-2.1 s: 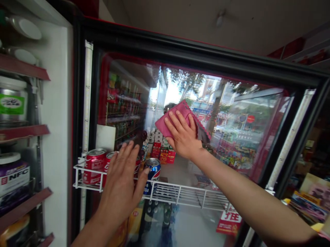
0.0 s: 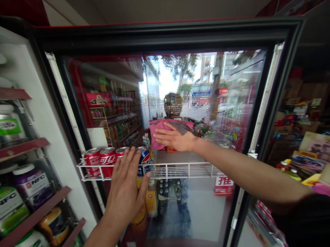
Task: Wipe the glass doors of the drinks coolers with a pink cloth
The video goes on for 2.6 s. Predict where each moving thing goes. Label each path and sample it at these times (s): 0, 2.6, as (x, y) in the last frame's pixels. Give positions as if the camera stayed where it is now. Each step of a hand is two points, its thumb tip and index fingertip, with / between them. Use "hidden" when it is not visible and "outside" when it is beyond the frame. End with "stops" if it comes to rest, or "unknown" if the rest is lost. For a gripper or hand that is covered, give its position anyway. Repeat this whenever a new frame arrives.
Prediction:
pink cloth: (170, 134) (258, 176)
right hand: (166, 143)/(155, 143) (255, 172)/(254, 170)

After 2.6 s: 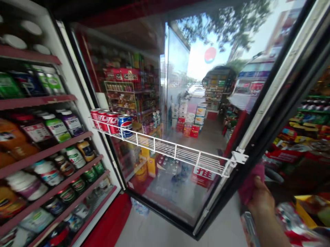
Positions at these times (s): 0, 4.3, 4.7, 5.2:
glass cooler door with wire rack: (162, 130) outside stops

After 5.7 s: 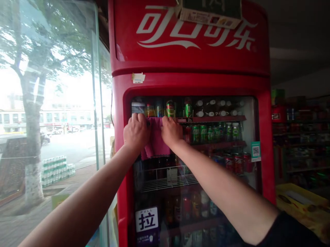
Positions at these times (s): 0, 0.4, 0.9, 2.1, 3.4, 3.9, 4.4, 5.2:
pink cloth: (155, 138) (149, 137) (148, 140) (163, 113) (214, 111) (231, 110) (239, 124) (224, 139)
left hand: (148, 124)/(144, 121) (140, 123)/(136, 121) (138, 132)/(139, 129) (148, 137)/(142, 120) unknown
right hand: (164, 125)/(162, 123) (151, 130)/(147, 125) (137, 151)/(137, 133) (154, 118)/(155, 101) (204, 114)/(213, 100) (221, 113)/(227, 99) (227, 128)/(236, 114) (211, 143)/(220, 129)

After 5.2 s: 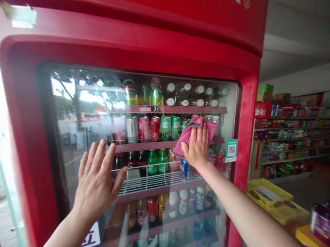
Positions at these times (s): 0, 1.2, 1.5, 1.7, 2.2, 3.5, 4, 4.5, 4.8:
pink cloth: (196, 137) (78, 156) (81, 165) (108, 164) (167, 153) (193, 164) (184, 166) (171, 172) (146, 173)
left hand: (125, 166)/(114, 144) (59, 207)/(29, 183) (73, 205)/(45, 183) (103, 197)/(84, 175) (163, 186)/(156, 164) (168, 197)/(159, 177) (163, 197)/(153, 176) (123, 210)/(109, 189) (97, 220)/(79, 198)
right hand: (181, 142)/(192, 125) (55, 178)/(57, 153) (68, 183)/(67, 161) (100, 179)/(97, 159) (160, 167)/(158, 148) (178, 172)/(186, 155) (174, 181)/(175, 162) (156, 182)/(164, 166) (129, 186)/(139, 167)

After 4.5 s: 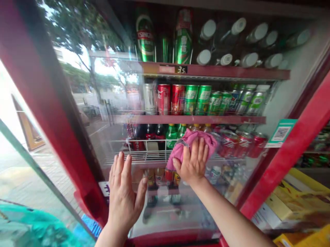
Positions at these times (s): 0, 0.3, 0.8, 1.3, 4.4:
pink cloth: (192, 149) (165, 147) (124, 149) (104, 150) (173, 112)
left hand: (143, 178)/(129, 158) (121, 182)/(102, 163) (93, 196)/(67, 176) (99, 189)/(73, 170) unknown
right hand: (175, 157)/(184, 142) (148, 157)/(158, 140) (107, 161)/(108, 141) (93, 168)/(88, 148) (160, 127)/(159, 97)

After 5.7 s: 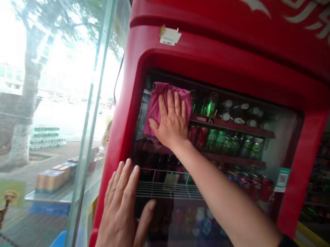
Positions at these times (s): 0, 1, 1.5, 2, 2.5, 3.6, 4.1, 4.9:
pink cloth: (168, 110) (209, 170) (147, 183) (209, 179) (255, 171) (139, 168) (197, 177) (240, 200)
left hand: (147, 198)/(137, 169) (126, 235)/(119, 200) (139, 228)/(131, 194) (186, 212)/(181, 184) (185, 210)/(180, 183) (136, 229)/(125, 199) unknown
right hand: (150, 120)/(159, 97) (189, 171)/(206, 158) (130, 198)/(137, 174) (193, 187)/(201, 168) (244, 166)/(263, 161) (128, 185)/(134, 161) (185, 188)/(189, 167) (228, 206)/(234, 194)

